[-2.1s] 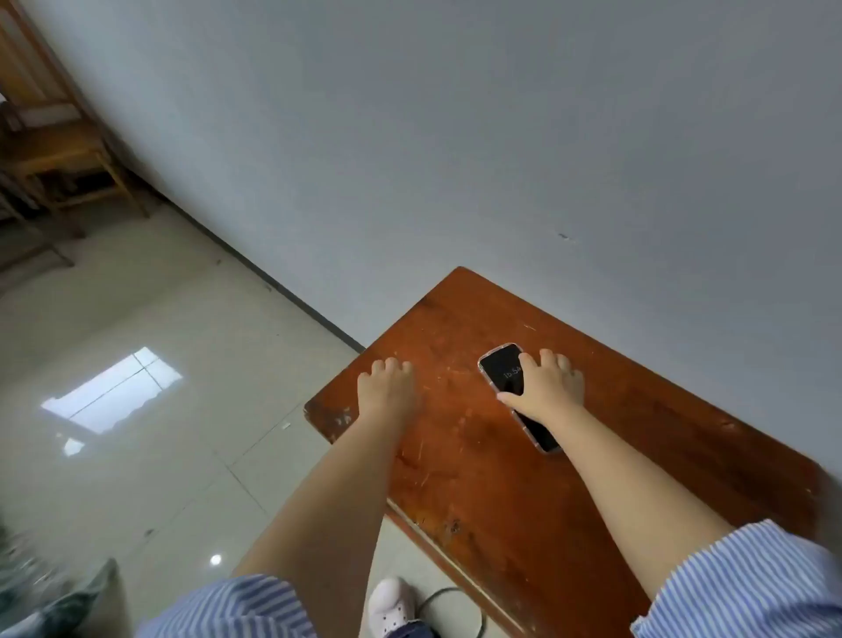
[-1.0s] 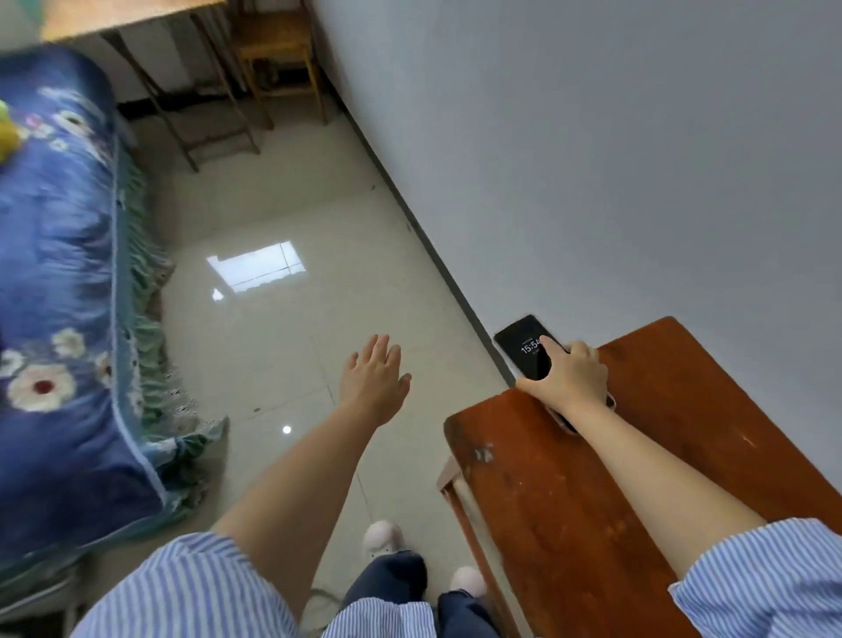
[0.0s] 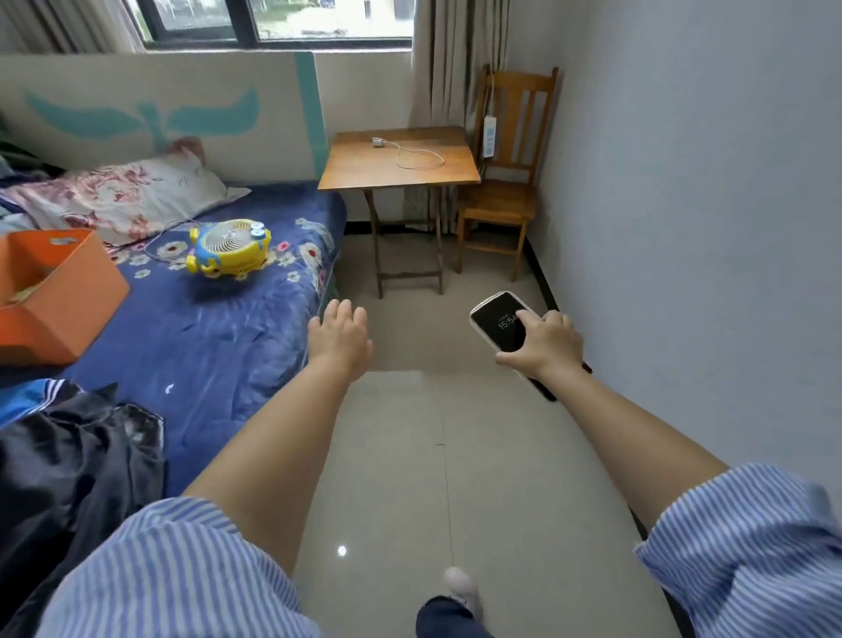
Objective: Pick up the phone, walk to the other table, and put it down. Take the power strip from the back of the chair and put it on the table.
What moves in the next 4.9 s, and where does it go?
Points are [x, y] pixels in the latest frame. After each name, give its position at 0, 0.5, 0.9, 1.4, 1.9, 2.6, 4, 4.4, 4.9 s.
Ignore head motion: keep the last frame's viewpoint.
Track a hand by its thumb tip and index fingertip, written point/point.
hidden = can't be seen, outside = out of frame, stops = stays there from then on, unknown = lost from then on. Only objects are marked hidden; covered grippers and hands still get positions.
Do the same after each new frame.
black smartphone in clear case: [526, 342] [449, 197] [418, 133] [399, 112] [373, 134] [354, 161] hidden hidden hidden
left hand: [366, 337]/[356, 313] [356, 187]/[348, 176] [342, 125]/[336, 120] [345, 110]/[340, 108] [335, 137]/[331, 138] [338, 174]/[332, 171] [484, 66]/[484, 59] [499, 60]/[499, 53] [492, 67]/[490, 71]
right hand: [497, 355]/[521, 322] [428, 201]/[443, 184] [400, 133]/[415, 119] [387, 112]/[399, 105] [362, 135]/[370, 131] [346, 163]/[352, 156] [514, 63]/[519, 60] [529, 48]/[533, 46] [517, 53]/[520, 53]

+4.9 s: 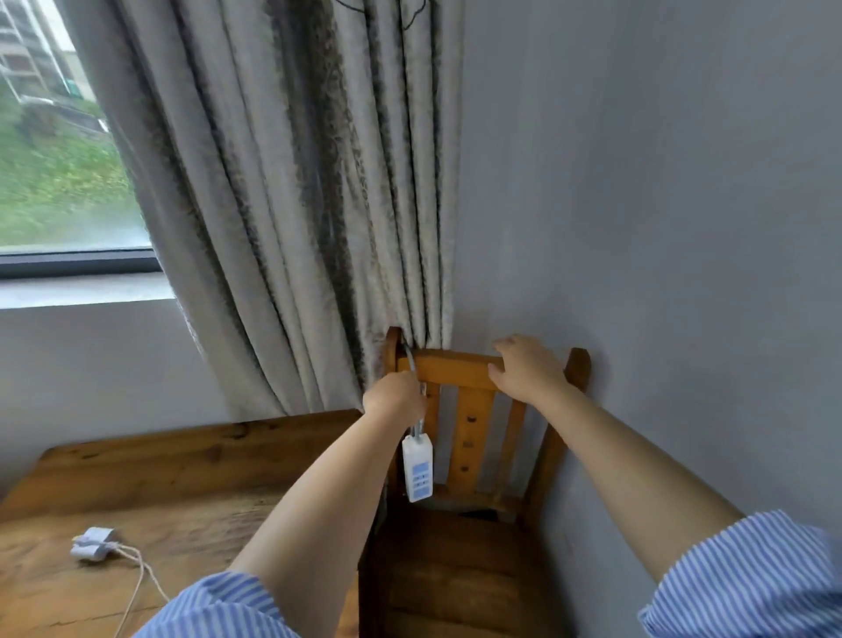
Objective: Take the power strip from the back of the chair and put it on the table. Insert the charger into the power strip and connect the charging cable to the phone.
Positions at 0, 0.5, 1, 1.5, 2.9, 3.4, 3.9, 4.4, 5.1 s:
white power strip: [418, 467] [420, 459] [414, 456] [373, 458] [273, 584] [256, 512] [244, 497] [221, 496] [221, 496]
white charger adapter: [93, 543] [93, 543] [93, 543] [93, 543] [93, 543] [93, 543] [93, 543] [93, 543] [76, 559]
white charging cable: [142, 579] [142, 579] [142, 579] [142, 579] [142, 579] [142, 579] [142, 579] [142, 579] [192, 624]
left hand: [410, 395]/[408, 392] [416, 375]/[408, 387] [408, 333]/[404, 347] [354, 330]/[358, 348] [256, 627]/[250, 579] [231, 527]/[237, 503] [225, 513]/[226, 485] [119, 626]/[104, 628] outside
right hand: [488, 362]/[494, 347] [450, 360]/[454, 352] [451, 370]/[463, 364] [445, 371]/[447, 356] [353, 502]/[365, 513] [325, 479]/[324, 488] [310, 478]/[309, 474] [198, 512]/[198, 513] [96, 552]/[63, 559]

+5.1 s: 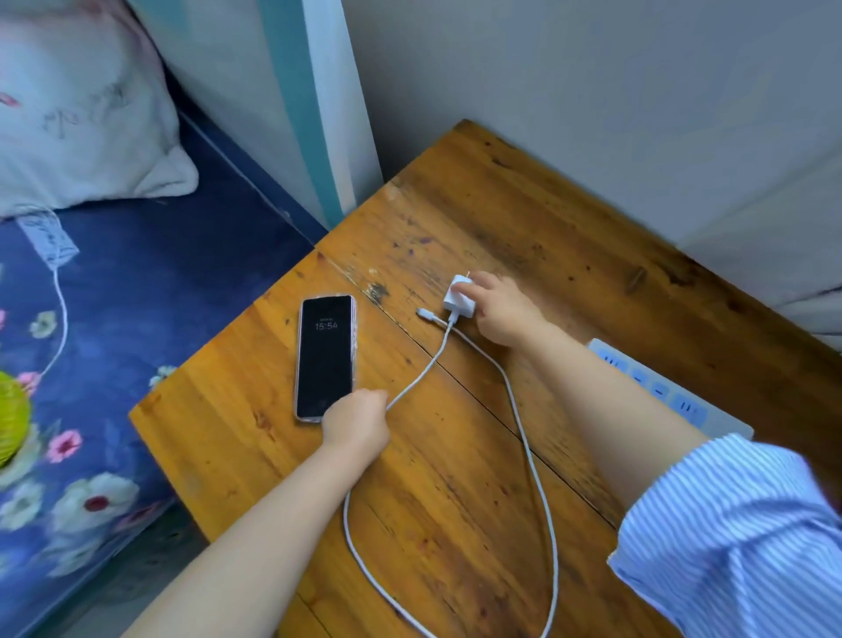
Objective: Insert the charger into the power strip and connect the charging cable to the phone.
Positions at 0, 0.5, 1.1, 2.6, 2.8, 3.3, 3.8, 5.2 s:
black smartphone in clear case: [326, 357] [326, 357] [326, 357] [326, 357] [326, 357] [326, 357] [326, 357] [356, 418]
white charger adapter: [460, 297] [486, 314] [523, 313] hidden hidden hidden [672, 392] [672, 392]
white charging cable: [539, 500] [534, 520] [533, 517] [546, 543] [548, 541] [542, 533] [534, 477] [503, 547]
left hand: [375, 411]/[378, 411] [395, 419]/[393, 417] [433, 416]/[424, 364] [540, 441]/[521, 385] [537, 443]/[523, 385] [531, 442]/[524, 385] [396, 397]/[376, 352] [358, 459]/[381, 388]
right hand: [481, 309]/[451, 287] [490, 325]/[469, 308] [515, 321]/[529, 300] [651, 408]/[646, 375] [658, 400]/[650, 375] [653, 410]/[642, 376] [538, 364]/[536, 355] [435, 447]/[433, 437]

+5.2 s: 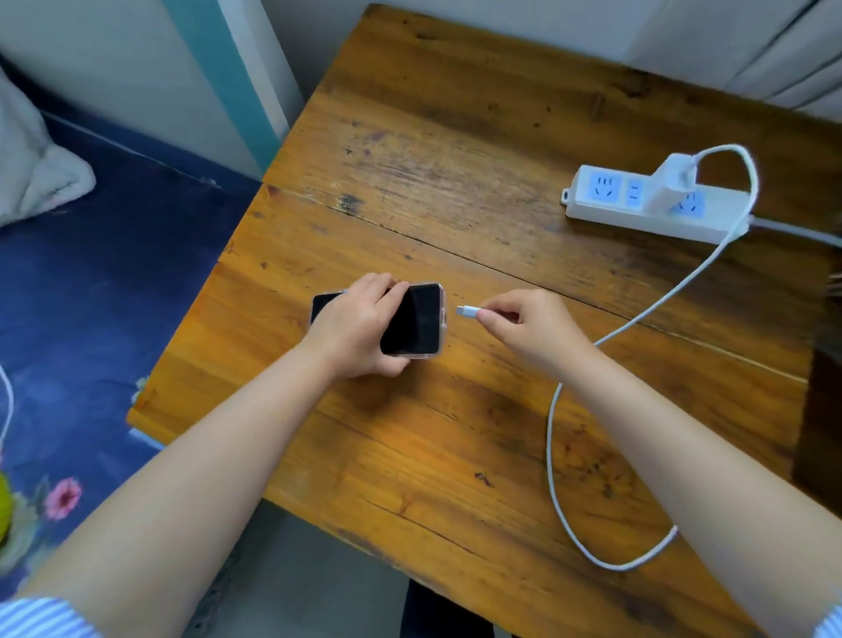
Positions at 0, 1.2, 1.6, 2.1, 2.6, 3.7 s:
black smartphone in clear case: [379, 321] [426, 340] [427, 347] [417, 332] [413, 251] [408, 239]
white charging cable: [566, 381] [593, 428] [593, 439] [608, 390] [602, 362] [598, 358]
left hand: [396, 359]/[394, 282] [421, 397]/[424, 318] [421, 406]/[426, 326] [416, 387]/[433, 309] [425, 292]/[451, 239] [464, 346]/[445, 301]
right hand: [474, 304]/[466, 303] [505, 331]/[502, 352] [502, 341]/[498, 359] [495, 343]/[492, 353] [520, 293]/[516, 294] [531, 326]/[525, 303]

